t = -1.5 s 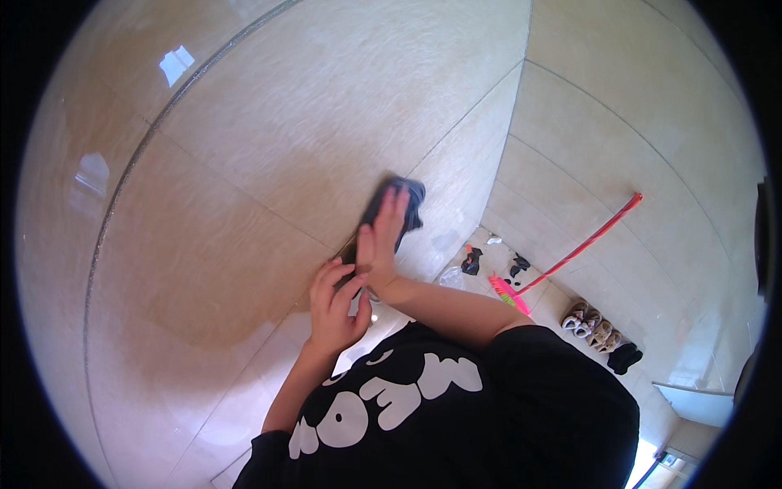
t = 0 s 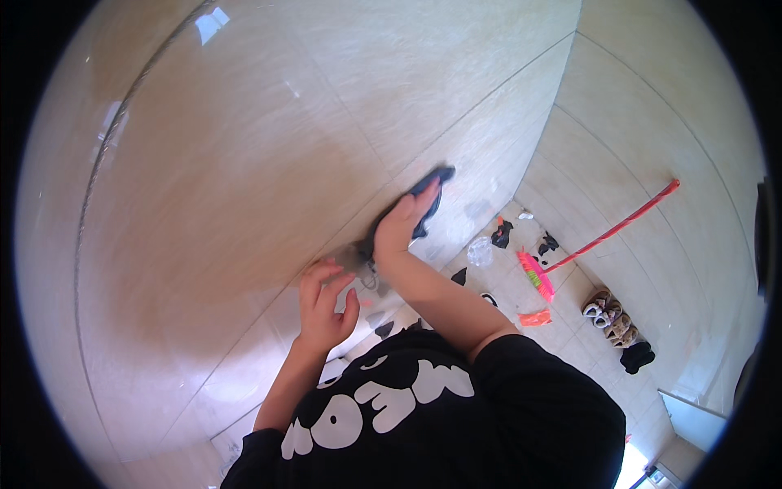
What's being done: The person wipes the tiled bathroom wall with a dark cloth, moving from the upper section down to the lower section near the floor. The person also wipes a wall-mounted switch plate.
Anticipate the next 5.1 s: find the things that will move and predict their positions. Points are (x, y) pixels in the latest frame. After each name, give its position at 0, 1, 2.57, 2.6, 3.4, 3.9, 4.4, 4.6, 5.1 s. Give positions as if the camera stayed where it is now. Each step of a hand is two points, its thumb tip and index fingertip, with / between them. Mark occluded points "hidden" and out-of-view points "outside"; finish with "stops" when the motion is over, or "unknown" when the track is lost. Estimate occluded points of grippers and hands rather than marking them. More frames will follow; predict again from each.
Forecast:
dark blue-gray cloth: (411, 213) (398, 240) (332, 280) (332, 278) (327, 266) (364, 273) (289, 308) (320, 317) (307, 307)
left hand: (348, 291)/(350, 278) (337, 313)/(339, 307) (385, 285)/(366, 288) (389, 281)/(368, 284) (350, 228)/(320, 237) (365, 254)/(342, 272) (296, 286)/(282, 290) (307, 315)/(297, 326) (309, 277)/(289, 293)
right hand: (410, 195)/(435, 179) (395, 231)/(418, 218) (357, 277)/(328, 293) (356, 277)/(328, 293) (375, 255)/(368, 275) (358, 283)/(353, 302) (347, 279)/(342, 296) (343, 285)/(339, 303) (328, 309)/(321, 325)

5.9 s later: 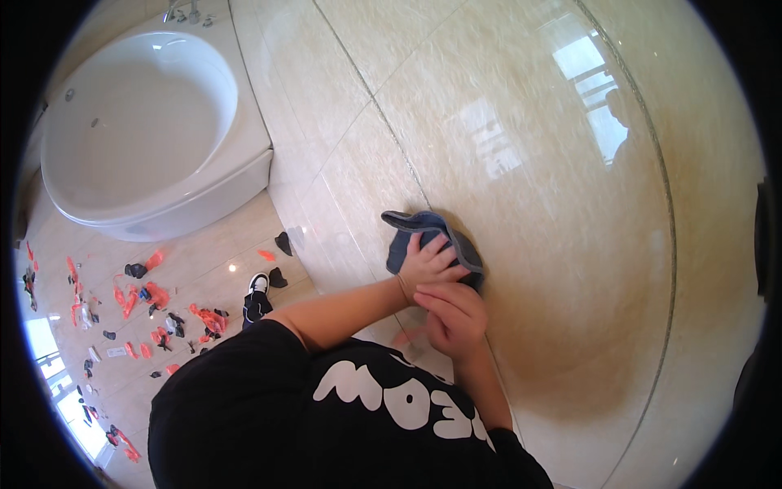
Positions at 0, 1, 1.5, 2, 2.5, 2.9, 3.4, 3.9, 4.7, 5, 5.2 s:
dark blue-gray cloth: (433, 246) (401, 186) (329, 166) (369, 128) (353, 129) (327, 81) (335, 165) (321, 47) (315, 37) outside (281, 33)
left hand: (457, 275)/(464, 264) (443, 217)/(438, 186) (331, 149)/(320, 133) (406, 139)/(393, 102) (379, 128)/(358, 98) (351, 77)/(337, 49) (341, 148)/(326, 138) (344, 41)/(329, 21) (340, 35)/(326, 20) outside (287, 22)/(280, 18)
right hand: (433, 305)/(422, 296) (377, 247)/(363, 236) (362, 229)/(346, 216) (360, 205)/(346, 193) (369, 204)/(354, 192) (356, 167)/(342, 154) (335, 114)/(322, 99) (334, 111)/(321, 97) (299, 40)/(289, 26) (297, 38)/(287, 24) (291, 37)/(280, 23)

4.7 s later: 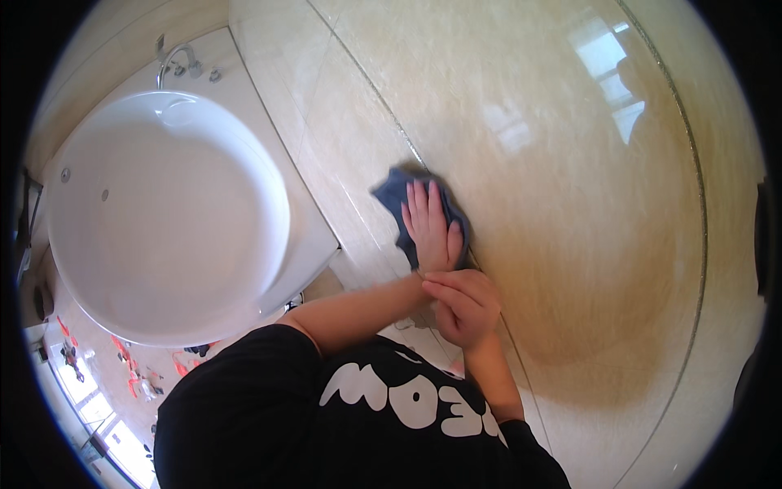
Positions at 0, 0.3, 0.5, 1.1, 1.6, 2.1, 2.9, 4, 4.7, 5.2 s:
dark blue-gray cloth: (422, 215) (382, 147) (347, 157) (372, 117) (341, 126) (322, 113) (325, 150) (308, 182) (352, 216) (367, 270)
left hand: (455, 218)/(429, 182) (406, 146)/(383, 108) (351, 141)/(336, 125) (411, 124)/(388, 83) (356, 112)/(336, 92) (339, 103)/(320, 83) (343, 151)/(327, 126) (318, 180)/(309, 166) (369, 222)/(355, 199) (380, 266)/(363, 253)
right hand: (440, 294)/(429, 284) (435, 284)/(422, 272) (422, 276)/(407, 261) (403, 245)/(386, 232) (374, 230)/(353, 218) (374, 217)/(353, 205) (341, 250)/(327, 242) (346, 288)/(334, 285) (360, 297)/(347, 292) (369, 315)/(357, 311)

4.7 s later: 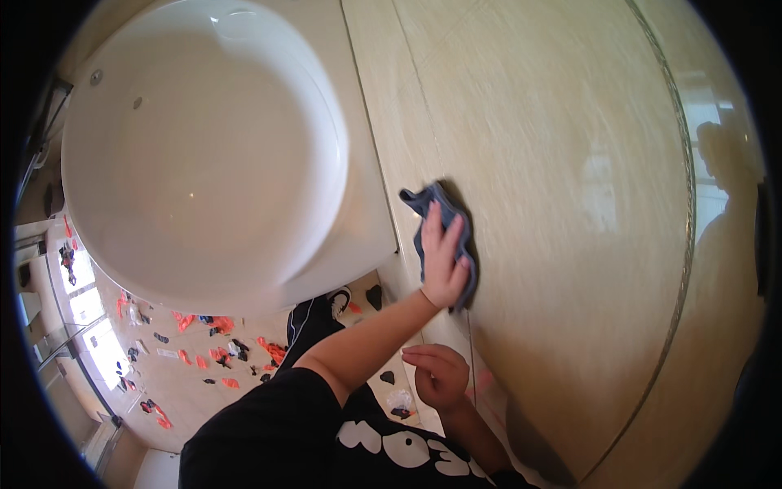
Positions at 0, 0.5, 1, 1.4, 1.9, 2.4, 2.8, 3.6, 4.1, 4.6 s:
dark blue-gray cloth: (444, 240) (425, 294) (422, 270) (426, 326) (407, 330) (405, 371) (444, 323) (461, 352) (424, 333) (459, 363)
left hand: (465, 258)/(458, 217) (442, 294)/(427, 271) (435, 268)/(423, 241) (442, 315)/(435, 292) (442, 355)/(441, 346) (373, 341)/(382, 348) (342, 309)/(348, 316) (368, 310)/(370, 317) (387, 327)/(387, 329) (460, 379)/(459, 379)
right hand: (420, 362)/(406, 356) (418, 376)/(406, 371) (432, 387)/(419, 384) (426, 392)/(415, 389) (407, 365)/(404, 357) (437, 394)/(437, 370) (441, 324)/(446, 313) (468, 354)/(466, 354) (434, 354)/(439, 333) (471, 358)/(471, 352)

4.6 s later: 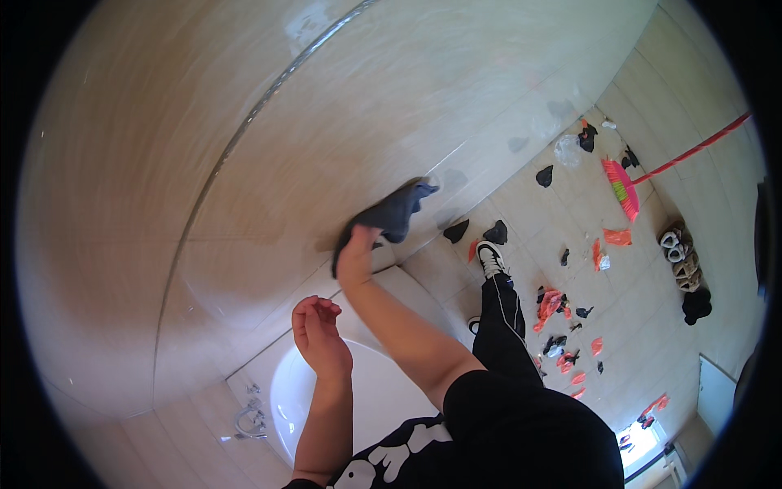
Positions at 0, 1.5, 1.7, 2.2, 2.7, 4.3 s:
dark blue-gray cloth: (384, 219) (476, 161) (454, 178) (509, 128) (471, 139) (504, 113)
left hand: (308, 306)/(315, 300) (453, 207)/(459, 176) (443, 208)/(445, 173) (453, 203)/(464, 173) (494, 163)/(506, 134) (563, 99)/(569, 82)
right hand: (360, 222)/(371, 207) (462, 155)/(470, 148) (445, 165)/(444, 164) (491, 123)/(499, 114) (441, 128)/(462, 121) (478, 101)/(491, 98)

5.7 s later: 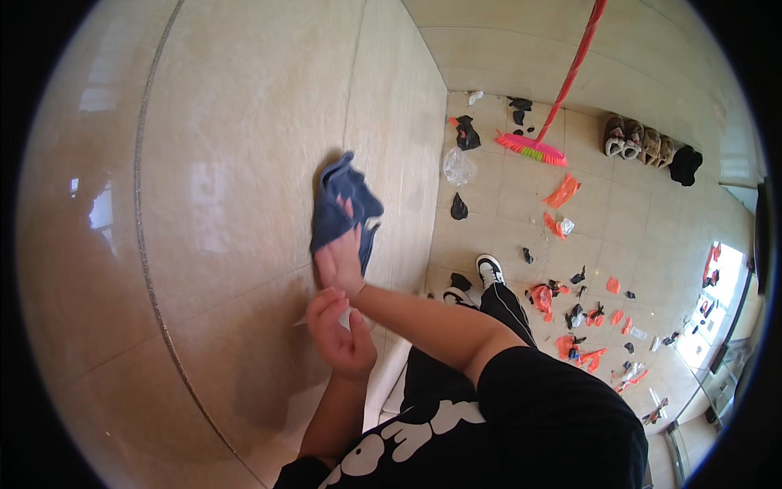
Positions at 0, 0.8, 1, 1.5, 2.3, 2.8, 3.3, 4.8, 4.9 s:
dark blue-gray cloth: (343, 216) (368, 132) (390, 177) (377, 154) (367, 98) (383, 161) (403, 82) (398, 17) (402, 28)
left hand: (353, 315)/(345, 302) (372, 258)/(359, 236) (375, 249)/(360, 225) (386, 225)/(373, 205) (379, 178)/(369, 151) (383, 155)/(368, 127) (391, 130)/(372, 100) (400, 84)/(380, 57) (402, 84)/(380, 58)
right hand: (316, 241)/(323, 205) (345, 154)/(354, 130) (373, 181)/(373, 173) (357, 175)/(363, 151) (342, 124)/(351, 98) (358, 167)/(368, 151) (386, 88)/(387, 81) (382, 30)/(388, 15) (389, 39)/(395, 27)

